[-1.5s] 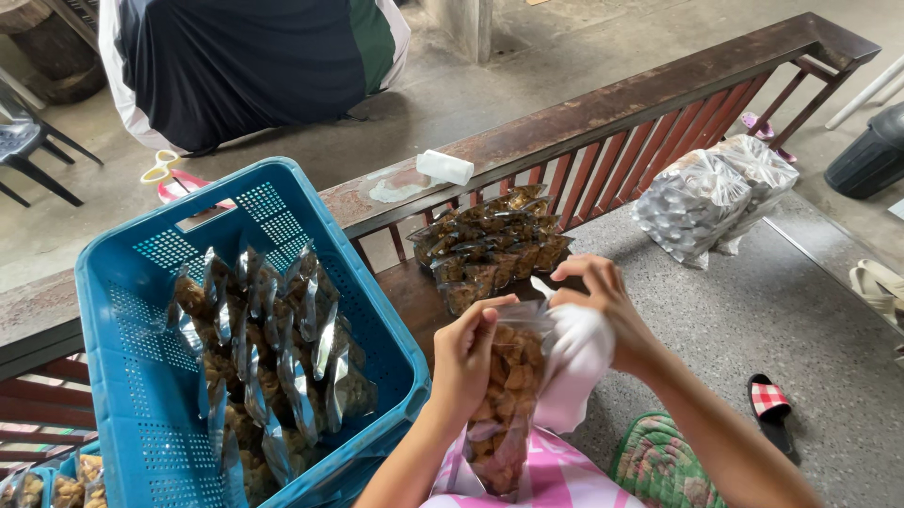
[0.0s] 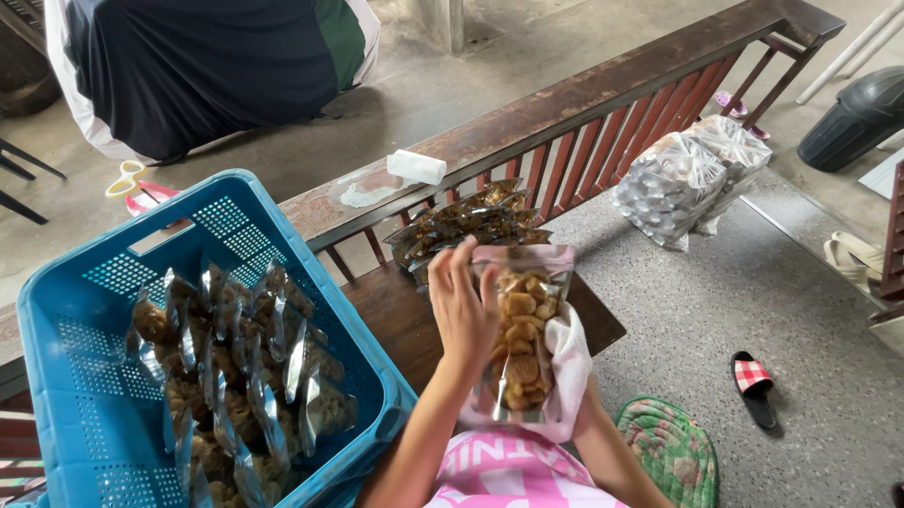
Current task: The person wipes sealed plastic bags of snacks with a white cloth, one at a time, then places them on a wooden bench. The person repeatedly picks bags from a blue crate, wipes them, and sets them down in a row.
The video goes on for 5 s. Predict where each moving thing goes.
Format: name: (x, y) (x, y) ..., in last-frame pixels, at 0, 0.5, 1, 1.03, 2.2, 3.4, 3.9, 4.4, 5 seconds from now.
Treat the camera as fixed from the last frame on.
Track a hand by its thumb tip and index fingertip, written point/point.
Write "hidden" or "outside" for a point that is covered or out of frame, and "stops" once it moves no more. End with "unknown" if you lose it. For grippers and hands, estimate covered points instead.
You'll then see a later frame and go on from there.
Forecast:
white cloth: (568, 370) (529, 312) (502, 332) (505, 328) (555, 365) (556, 329) (553, 302) (548, 302) (538, 302)
clear and silver snack bag: (520, 339) (532, 353) (464, 279) (468, 278) (497, 275) (519, 266) (563, 250) (556, 239) (537, 253)
left hand: (496, 267)/(476, 245) (505, 331)/(513, 281) (452, 309)/(457, 270) (460, 314)/(461, 272) (461, 280)/(447, 259) (502, 253)/(499, 242) (555, 252)/(545, 241) (553, 243)/(540, 244) (493, 286)/(498, 270)
right hand: (551, 321)/(532, 303) (522, 297)/(523, 254) (481, 326)/(505, 273) (482, 325)/(502, 271) (529, 350)/(541, 308) (545, 308)/(555, 280) (552, 264)/(571, 252) (557, 277)/(573, 247) (562, 334)/(551, 326)

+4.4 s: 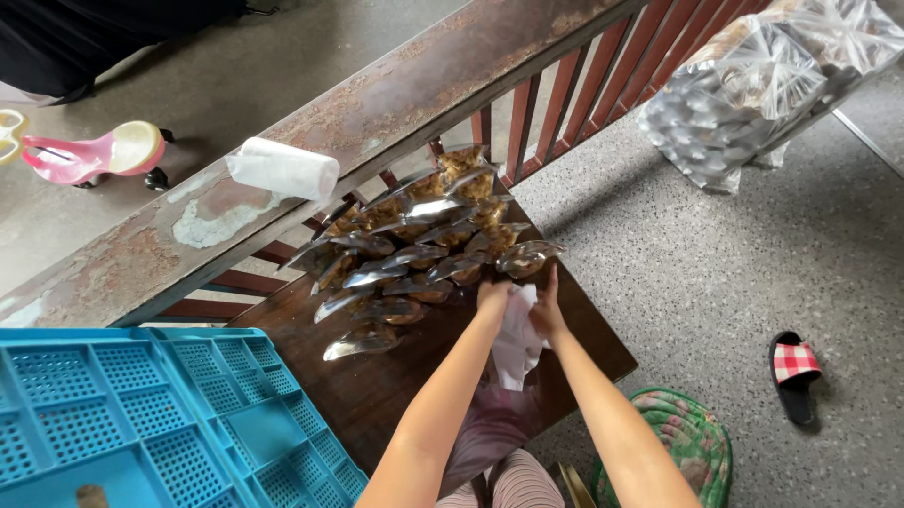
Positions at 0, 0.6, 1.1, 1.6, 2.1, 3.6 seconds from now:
white cloth: (516, 339) (457, 460) outside outside outside outside
clear and silver snack bag: (525, 260) (497, 284) stops
clear and silver snack bag: outside outside outside (36, 440) outside outside
left hand: (517, 273)/(504, 267) (378, 448)/(384, 423) outside outside/(3, 445) unknown
right hand: (529, 303)/(553, 260) (498, 500)/(486, 476) outside outside outside outside/(429, 502)

